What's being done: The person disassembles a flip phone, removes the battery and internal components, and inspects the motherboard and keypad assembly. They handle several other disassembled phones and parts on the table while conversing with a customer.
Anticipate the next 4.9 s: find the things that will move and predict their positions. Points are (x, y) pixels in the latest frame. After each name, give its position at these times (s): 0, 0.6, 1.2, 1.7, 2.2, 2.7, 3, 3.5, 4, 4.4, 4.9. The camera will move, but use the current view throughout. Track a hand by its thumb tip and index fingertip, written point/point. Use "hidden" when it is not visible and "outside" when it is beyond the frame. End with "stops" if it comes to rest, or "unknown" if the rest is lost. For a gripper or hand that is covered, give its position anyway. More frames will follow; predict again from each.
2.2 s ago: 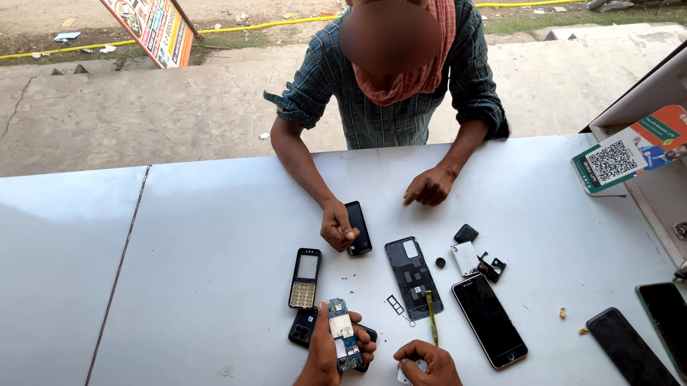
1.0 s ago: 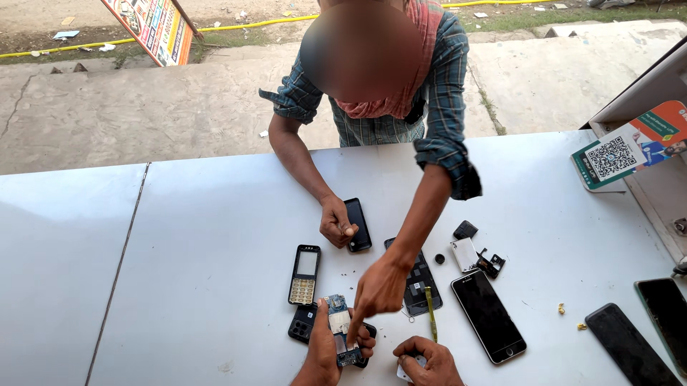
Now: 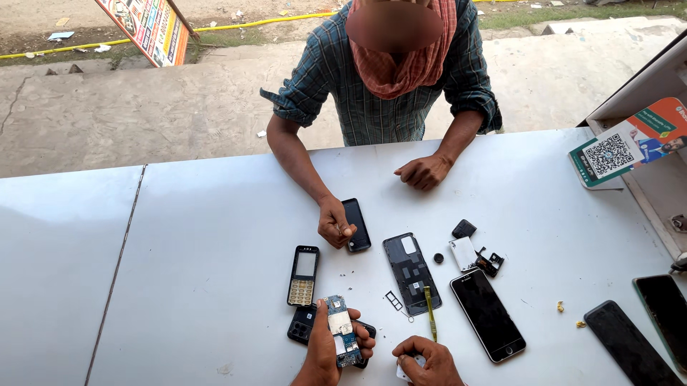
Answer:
blue phone motherboard with screen: (341, 330) (340, 327) (341, 328) (341, 328) (341, 329) (341, 329) (341, 329) (342, 329) (345, 327) (341, 323) (351, 315)
white keypad dome membrane: (409, 367) (373, 371) hidden hidden hidden hidden hidden hidden hidden hidden (398, 352)
left hand: (317, 301)/(354, 314) (316, 300)/(354, 310) (318, 301)/(354, 312) (319, 301)/(355, 312) (319, 302)/(355, 312) (318, 301)/(355, 312) (318, 301)/(355, 312) (317, 305)/(356, 312) (326, 303)/(359, 310) (327, 300)/(352, 309) (347, 301)/(349, 296)
right hand: (403, 359)/(398, 357) (379, 363)/(359, 351) (378, 351)/(387, 364) (375, 351)/(386, 363) (390, 359)/(389, 366) (393, 359)/(391, 368) (393, 360)/(391, 369) (392, 360)/(390, 369) (393, 361)/(394, 370) (401, 362)/(390, 365) (405, 352)/(399, 342)

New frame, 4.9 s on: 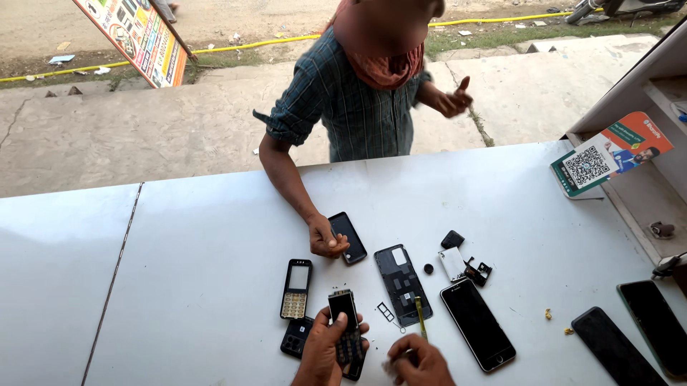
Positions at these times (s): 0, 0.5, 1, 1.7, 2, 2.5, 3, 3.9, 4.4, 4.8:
blue phone motherboard with screen: (346, 328) (370, 322) (369, 323) (372, 327) (368, 322) (371, 325) (355, 319) (326, 291) (331, 294) (366, 309)
white keypad dome membrane: (393, 366) (382, 340) (377, 344) (376, 346) (373, 341) (375, 347) (385, 341) (376, 335) (370, 331) (378, 326)
left hand: (341, 313)/(343, 309) (360, 340)/(361, 305) (370, 347)/(360, 305) (374, 344)/(363, 309) (372, 339)/(359, 304) (373, 347)/(362, 304) (357, 331)/(355, 301) (314, 288)/(312, 278) (319, 293)/(317, 283) (357, 302)/(358, 292)
right hand: (400, 365)/(394, 355) (392, 335)/(396, 338) (387, 342)/(394, 346) (384, 342)/(395, 349) (390, 341)/(392, 342) (385, 341)/(387, 346) (397, 332)/(397, 335) (381, 329)/(363, 289) (382, 326)/(370, 280) (387, 324)/(386, 311)

